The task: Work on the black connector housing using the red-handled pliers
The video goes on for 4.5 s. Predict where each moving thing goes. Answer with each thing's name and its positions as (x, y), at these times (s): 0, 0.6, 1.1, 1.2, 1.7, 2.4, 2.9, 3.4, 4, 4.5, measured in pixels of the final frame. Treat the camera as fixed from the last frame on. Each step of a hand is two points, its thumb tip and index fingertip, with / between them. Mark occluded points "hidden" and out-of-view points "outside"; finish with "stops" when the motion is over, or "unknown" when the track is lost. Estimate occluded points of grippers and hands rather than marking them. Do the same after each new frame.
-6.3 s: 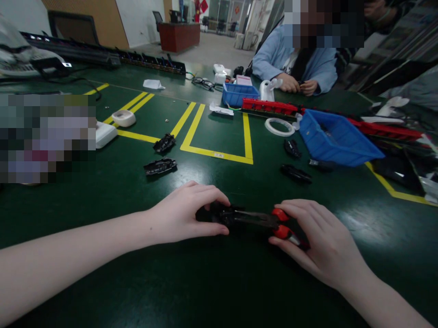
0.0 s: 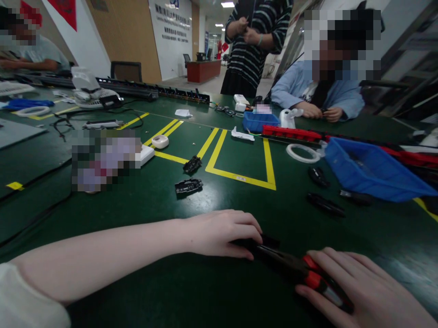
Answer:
right hand: (302, 283)/(301, 258) (304, 284)/(304, 259) (303, 282)/(304, 261) (305, 282)/(306, 263) (303, 284)/(308, 262) (299, 280)/(308, 265) (304, 284)/(312, 267) (300, 282)/(307, 268) (309, 284)/(310, 268) (303, 284)/(306, 263)

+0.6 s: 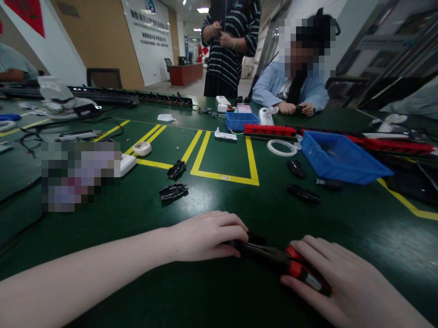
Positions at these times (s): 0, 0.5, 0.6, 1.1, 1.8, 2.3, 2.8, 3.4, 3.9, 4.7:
right hand: (287, 272)/(287, 248) (287, 270)/(287, 250) (288, 270)/(289, 251) (287, 272)/(291, 250) (283, 269)/(290, 253) (287, 272)/(294, 255) (284, 271)/(289, 256) (291, 271)/(292, 255) (286, 272)/(288, 251) (303, 259)/(287, 242)

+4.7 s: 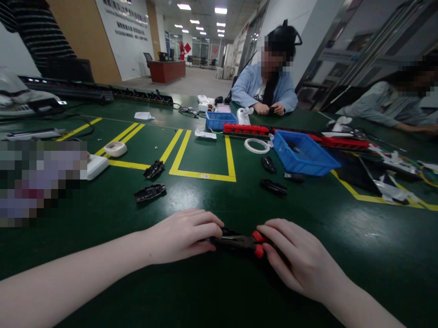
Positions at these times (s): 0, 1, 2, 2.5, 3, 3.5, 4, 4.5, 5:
red-handled pliers: (253, 243) (253, 243) (253, 243) (254, 243) (252, 244) (254, 241) (251, 239) (250, 235) (250, 234)
right hand: (269, 243)/(257, 229) (261, 248)/(255, 230) (254, 250)/(257, 235) (255, 250)/(257, 235) (255, 252)/(256, 235) (268, 240)/(259, 231) (263, 233)/(258, 225) (253, 246)/(255, 216) (253, 244)/(254, 223)

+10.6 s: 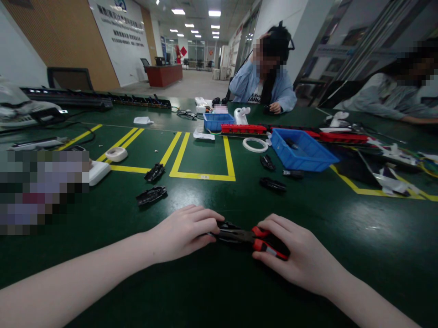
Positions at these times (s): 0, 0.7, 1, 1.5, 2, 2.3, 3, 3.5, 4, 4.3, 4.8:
left hand: (211, 236)/(216, 236) (212, 238)/(222, 230) (212, 238)/(224, 228) (212, 239)/(226, 226) (212, 239)/(225, 227) (212, 239)/(225, 229) (211, 240)/(222, 231) stops

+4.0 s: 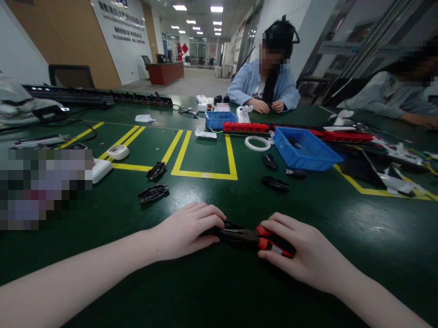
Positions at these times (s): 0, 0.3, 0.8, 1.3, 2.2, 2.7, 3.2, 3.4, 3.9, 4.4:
black connector housing: (223, 231) (222, 231) (224, 229) (223, 229) (217, 231) (214, 225) (215, 230) stops
left hand: (213, 237)/(223, 231) (214, 237)/(224, 232) (215, 237)/(225, 232) (213, 236)/(226, 231) (214, 239)/(223, 233) (217, 239)/(220, 229) (217, 247)/(220, 236) stops
right hand: (262, 249)/(258, 232) (261, 249)/(258, 233) (262, 249)/(257, 230) (261, 250)/(256, 227) (264, 240)/(258, 217) (262, 239)/(259, 218) (259, 245)/(255, 218) (259, 247)/(255, 220) (260, 248)/(253, 223) (262, 244)/(257, 221)

